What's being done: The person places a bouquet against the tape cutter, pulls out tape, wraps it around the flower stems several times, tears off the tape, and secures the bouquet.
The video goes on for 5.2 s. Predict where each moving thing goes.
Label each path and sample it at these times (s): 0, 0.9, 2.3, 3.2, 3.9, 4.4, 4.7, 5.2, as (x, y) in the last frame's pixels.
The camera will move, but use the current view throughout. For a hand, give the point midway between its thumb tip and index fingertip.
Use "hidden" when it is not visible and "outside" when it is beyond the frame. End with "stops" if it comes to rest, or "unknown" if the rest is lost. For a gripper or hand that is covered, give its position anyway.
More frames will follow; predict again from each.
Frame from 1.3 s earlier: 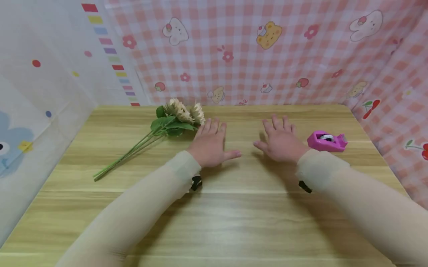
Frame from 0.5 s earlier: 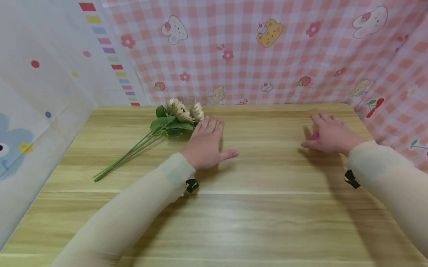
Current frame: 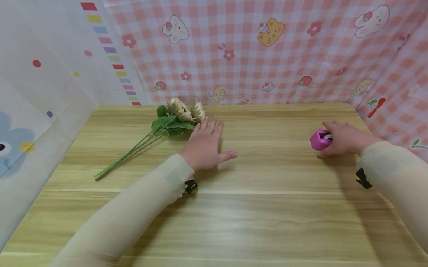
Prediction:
pink tape dispenser: (324, 140) (324, 140) (247, 156) (221, 161) stops
right hand: (315, 139) (320, 144) (245, 158) (221, 163) (218, 163) (219, 166) (221, 165) (221, 163)

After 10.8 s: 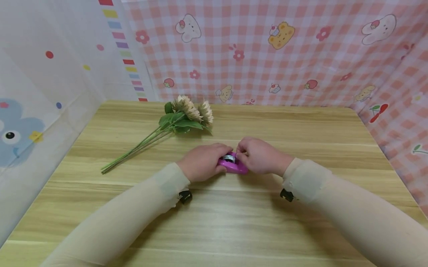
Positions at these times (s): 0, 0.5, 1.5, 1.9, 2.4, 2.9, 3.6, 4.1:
left hand: (230, 158) (228, 160) (227, 160) (227, 160) (226, 160) (225, 159) (217, 157) (204, 149)
right hand: (236, 157) (238, 157) (248, 156) (250, 156) (249, 159) (250, 158) (254, 152) (255, 148)

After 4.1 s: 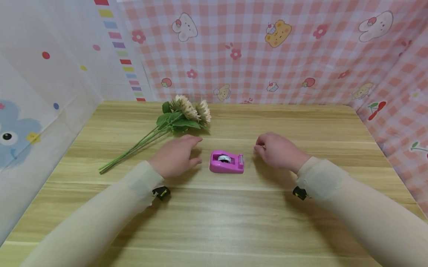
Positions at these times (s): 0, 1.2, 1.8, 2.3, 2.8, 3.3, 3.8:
bouquet of cream flowers: (169, 123) (169, 123) (168, 123) (171, 121) (174, 120) (177, 118) (186, 118)
left hand: (202, 148) (143, 137) (133, 153) unknown

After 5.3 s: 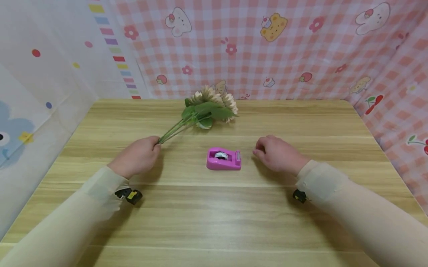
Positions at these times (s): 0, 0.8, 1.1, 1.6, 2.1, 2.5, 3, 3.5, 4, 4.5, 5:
bouquet of cream flowers: (193, 116) (203, 111) (209, 114) (210, 114) (218, 115) (223, 116) (224, 118) (231, 119) (238, 121) (243, 123) (246, 126)
left hand: (163, 146) (176, 138) (181, 141) (183, 142) (188, 142) (192, 143) (194, 145) (199, 146) (206, 149) (211, 153) (214, 154)

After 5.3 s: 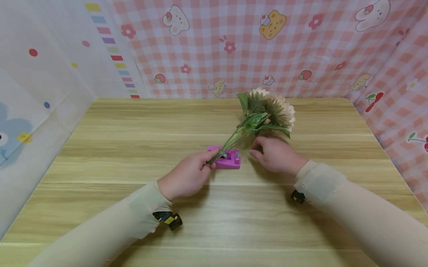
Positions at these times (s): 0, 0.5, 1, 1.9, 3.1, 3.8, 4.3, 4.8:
bouquet of cream flowers: (246, 126) (248, 128) (248, 128) (250, 129) (267, 134) (270, 136) (267, 135) (264, 133)
left hand: (215, 153) (217, 156) (218, 156) (222, 157) (236, 168) (238, 170) stops
right hand: (248, 151) (249, 151) (248, 151) (248, 150) (257, 150) (240, 154) stops

